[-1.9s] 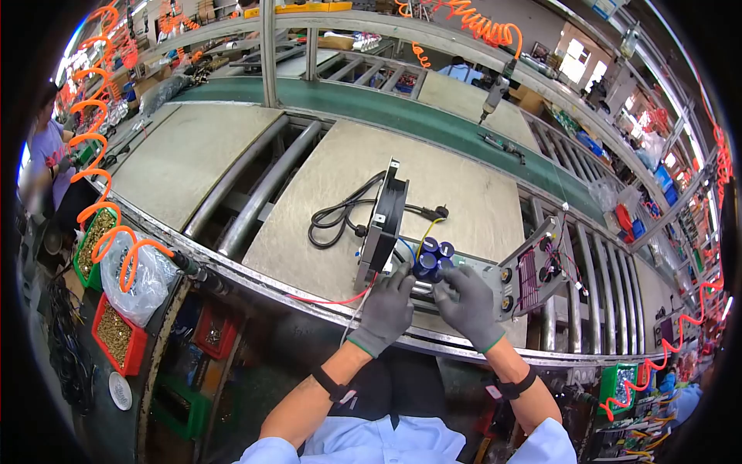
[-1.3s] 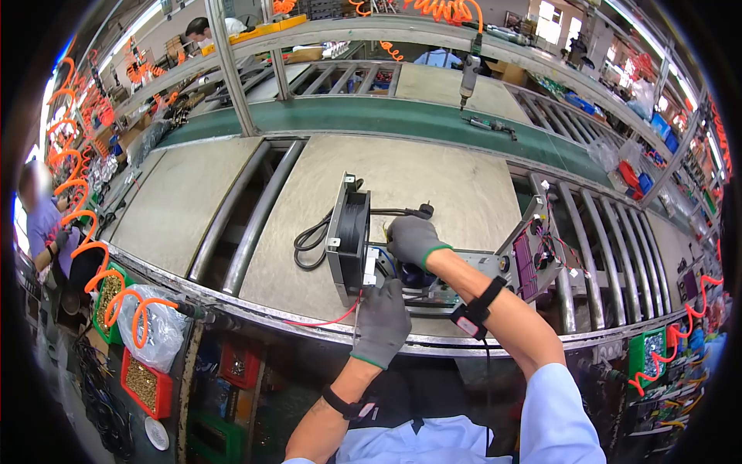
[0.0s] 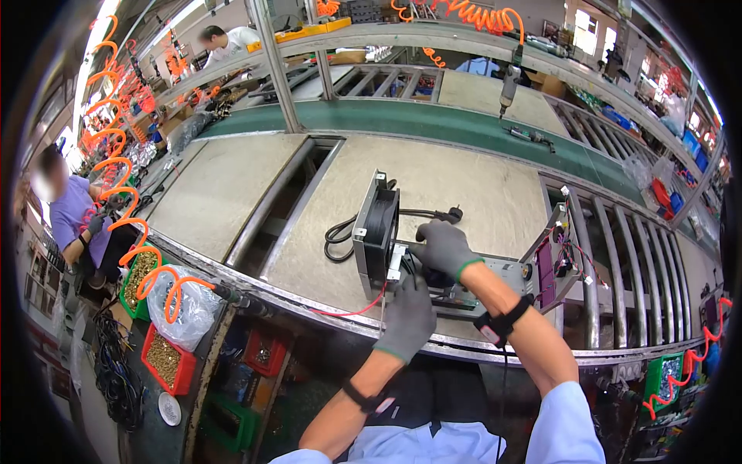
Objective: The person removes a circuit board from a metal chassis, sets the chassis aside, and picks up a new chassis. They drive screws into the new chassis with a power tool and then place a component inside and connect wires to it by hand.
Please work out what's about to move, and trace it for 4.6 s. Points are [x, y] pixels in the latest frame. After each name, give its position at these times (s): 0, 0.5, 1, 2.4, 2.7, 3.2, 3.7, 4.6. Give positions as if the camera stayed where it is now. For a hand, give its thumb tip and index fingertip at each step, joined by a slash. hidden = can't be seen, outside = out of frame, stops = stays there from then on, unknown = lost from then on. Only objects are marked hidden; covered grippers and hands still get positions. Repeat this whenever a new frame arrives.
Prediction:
white cable with connector: [381, 311] [406, 322] [423, 321] [423, 321] [423, 321] [423, 321] [460, 345] [472, 262]
left hand: [424, 300]/[420, 282] [409, 338]/[406, 338] [408, 324]/[405, 310] [449, 315]/[451, 290] [454, 313]/[451, 287] [414, 334]/[404, 320] [425, 339]/[424, 343] [448, 286]/[445, 262]
right hand: [417, 244]/[424, 237] [414, 366]/[418, 363] [442, 320]/[449, 306] [474, 285]/[476, 296] [475, 287]/[475, 295] [468, 316]/[476, 324] [469, 299]/[475, 298] [487, 305]/[483, 302]

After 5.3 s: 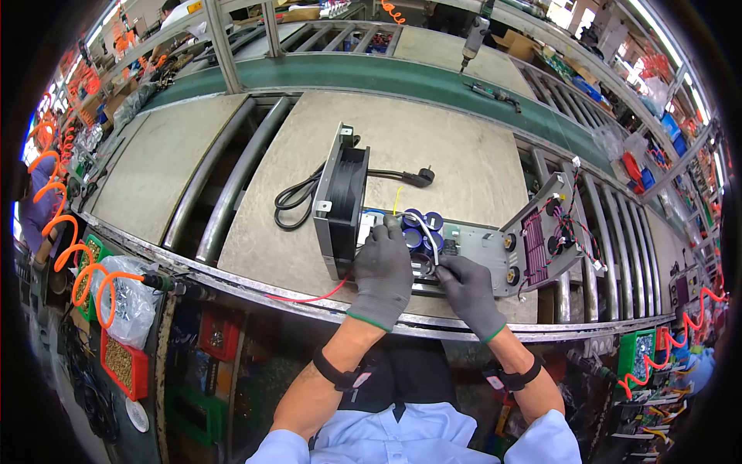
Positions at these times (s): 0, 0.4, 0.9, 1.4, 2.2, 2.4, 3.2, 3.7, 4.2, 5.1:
red wire: [313, 299] [313, 299] [313, 299] [325, 306] [380, 331] [405, 317] [423, 250] [416, 251] [413, 256] [411, 255]
left hand: [393, 246]/[384, 217] [394, 240]/[386, 224] [394, 246]/[387, 221] [322, 313]/[319, 303] [385, 325]/[379, 337] [412, 306]/[410, 322] [443, 282]/[443, 272] [435, 289]/[437, 276] [428, 289]/[430, 277] [431, 293]/[433, 280]
right hand: [440, 271]/[438, 263] [441, 268]/[437, 263] [437, 269]/[434, 260] [442, 290]/[438, 268] [423, 354]/[415, 348] [429, 366]/[423, 363] [472, 254]/[469, 247] [472, 255]/[472, 250] [465, 256]/[464, 250] [459, 267]/[464, 253]

